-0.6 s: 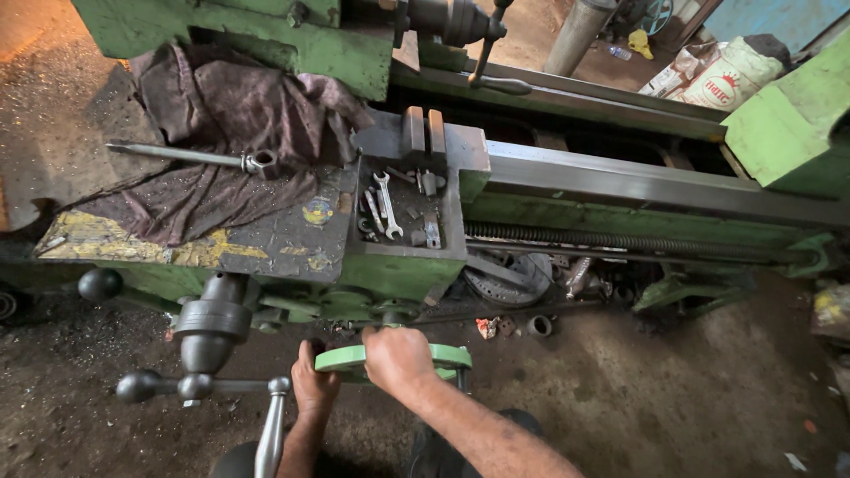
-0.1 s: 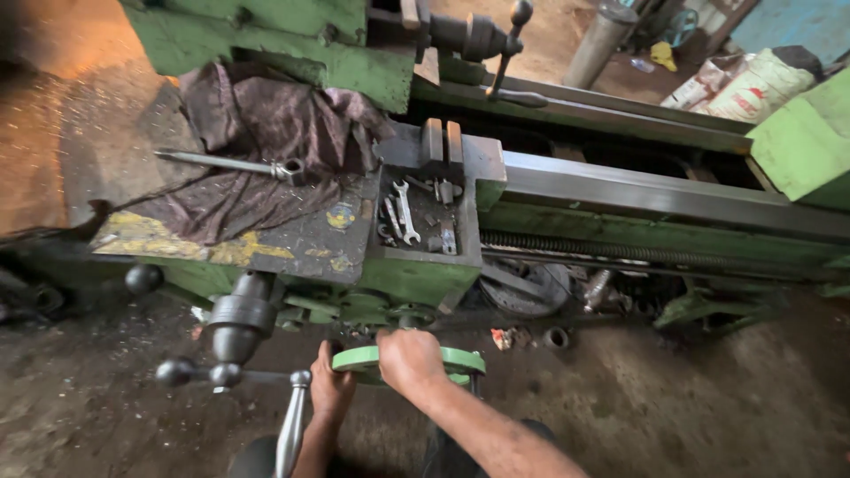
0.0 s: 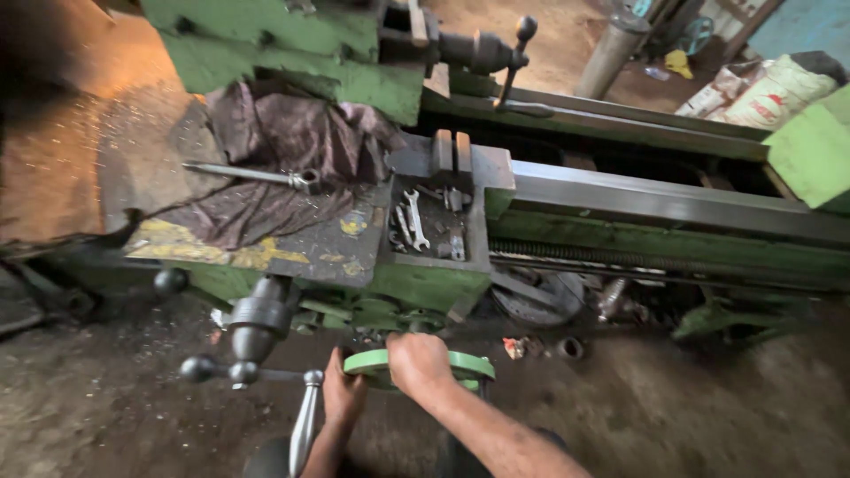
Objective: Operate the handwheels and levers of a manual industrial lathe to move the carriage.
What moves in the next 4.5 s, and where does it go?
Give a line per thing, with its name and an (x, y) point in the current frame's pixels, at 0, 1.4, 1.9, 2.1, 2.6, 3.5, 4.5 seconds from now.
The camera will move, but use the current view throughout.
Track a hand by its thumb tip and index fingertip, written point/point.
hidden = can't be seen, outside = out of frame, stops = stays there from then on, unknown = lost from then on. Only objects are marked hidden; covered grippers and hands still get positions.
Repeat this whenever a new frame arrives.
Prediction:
green carriage handwheel: (418, 370) (411, 391) stops
left hand: (359, 368)/(352, 357) (374, 373)/(358, 360) (377, 375)/(365, 357) (378, 372)/(361, 358) (378, 370)/(370, 357) stops
right hand: (399, 359)/(399, 354) (430, 382)/(433, 353) (437, 377)/(440, 355) (436, 375)/(440, 355) (436, 379)/(438, 360) stops

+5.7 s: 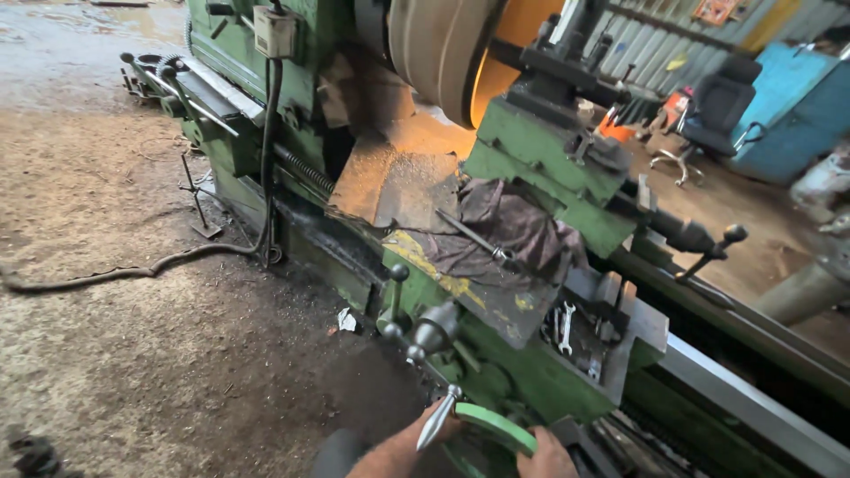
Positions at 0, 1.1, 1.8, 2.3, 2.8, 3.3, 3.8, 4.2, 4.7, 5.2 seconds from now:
left hand: (475, 387)/(474, 367) (417, 430)/(421, 408) (462, 417)/(466, 400) (474, 410)/(478, 398) (459, 420)/(460, 396) (460, 420)/(456, 399) (458, 425)/(455, 400) (459, 426)/(459, 402) (461, 426)/(461, 411) (460, 430)/(456, 411)
right hand: (523, 449)/(530, 428) (526, 451)/(532, 429) (521, 443)/(528, 427) (517, 440)/(525, 424) (511, 442)/(522, 419) stops

